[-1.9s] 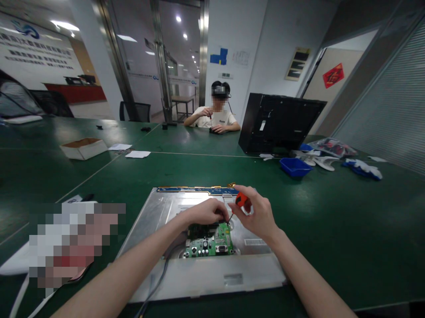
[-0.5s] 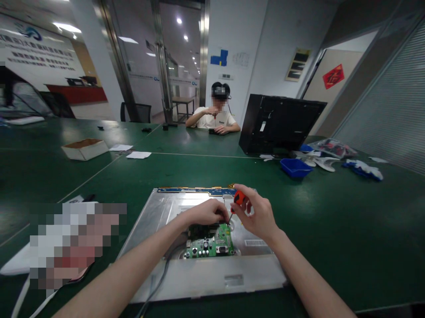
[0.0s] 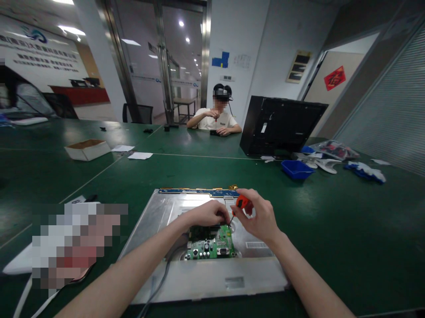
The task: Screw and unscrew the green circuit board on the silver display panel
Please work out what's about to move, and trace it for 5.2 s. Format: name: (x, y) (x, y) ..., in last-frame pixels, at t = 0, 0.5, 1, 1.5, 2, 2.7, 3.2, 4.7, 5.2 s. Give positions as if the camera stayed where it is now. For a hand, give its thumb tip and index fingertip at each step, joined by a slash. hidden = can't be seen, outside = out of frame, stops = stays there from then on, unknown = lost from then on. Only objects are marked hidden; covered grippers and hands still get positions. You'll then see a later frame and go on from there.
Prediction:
right hand: (236, 207)/(236, 193) (237, 208)/(236, 193) (228, 198)/(243, 197) (228, 199)/(235, 196) (229, 200)/(235, 196) (232, 206)/(235, 202) (230, 203)/(237, 201) (224, 199)/(235, 194) (238, 207)/(230, 198)

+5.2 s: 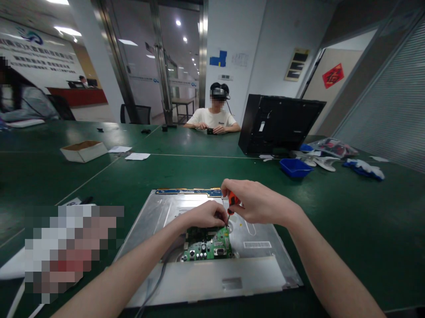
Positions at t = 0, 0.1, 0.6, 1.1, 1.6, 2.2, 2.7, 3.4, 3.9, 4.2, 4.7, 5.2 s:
right hand: (234, 208)/(226, 198) (230, 206)/(227, 197) (234, 203)/(230, 197) (231, 202)/(232, 199) (228, 201)/(232, 198) (229, 203)/(233, 201) (227, 204)/(233, 201) (228, 202)/(233, 200) (230, 202)/(233, 200) (235, 208)/(228, 200) (230, 202)/(230, 198) (227, 201)/(232, 197)

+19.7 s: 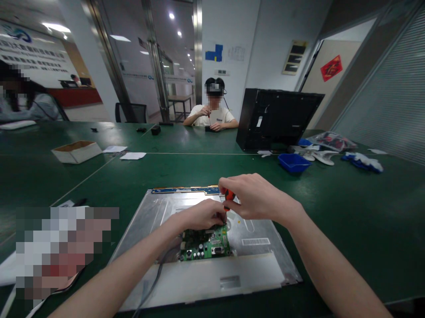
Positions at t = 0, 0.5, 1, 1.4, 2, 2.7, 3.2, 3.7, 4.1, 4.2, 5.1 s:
orange and black screwdriver: (228, 201) (228, 199) (228, 199) (230, 198) (235, 191) (258, 197) (262, 217) (258, 213) (251, 196) (253, 202) (249, 216)
left hand: (221, 223)/(225, 226) (219, 222)/(225, 226) (219, 222)/(225, 226) (219, 222)/(225, 225) (197, 195)/(199, 196) (184, 215)/(184, 218) (229, 258)/(235, 259) (227, 256)/(231, 254) (224, 255)/(231, 253) (223, 257)/(230, 254) (231, 251)/(230, 253)
right hand: (227, 203)/(226, 196) (226, 200)/(226, 193) (223, 200)/(226, 192) (225, 199)/(228, 192) (231, 189)/(236, 184) (260, 191)/(264, 192) (271, 214)/(272, 214) (264, 205)/(269, 207) (252, 180)/(256, 182) (255, 182)/(257, 186) (248, 197)/(251, 200)

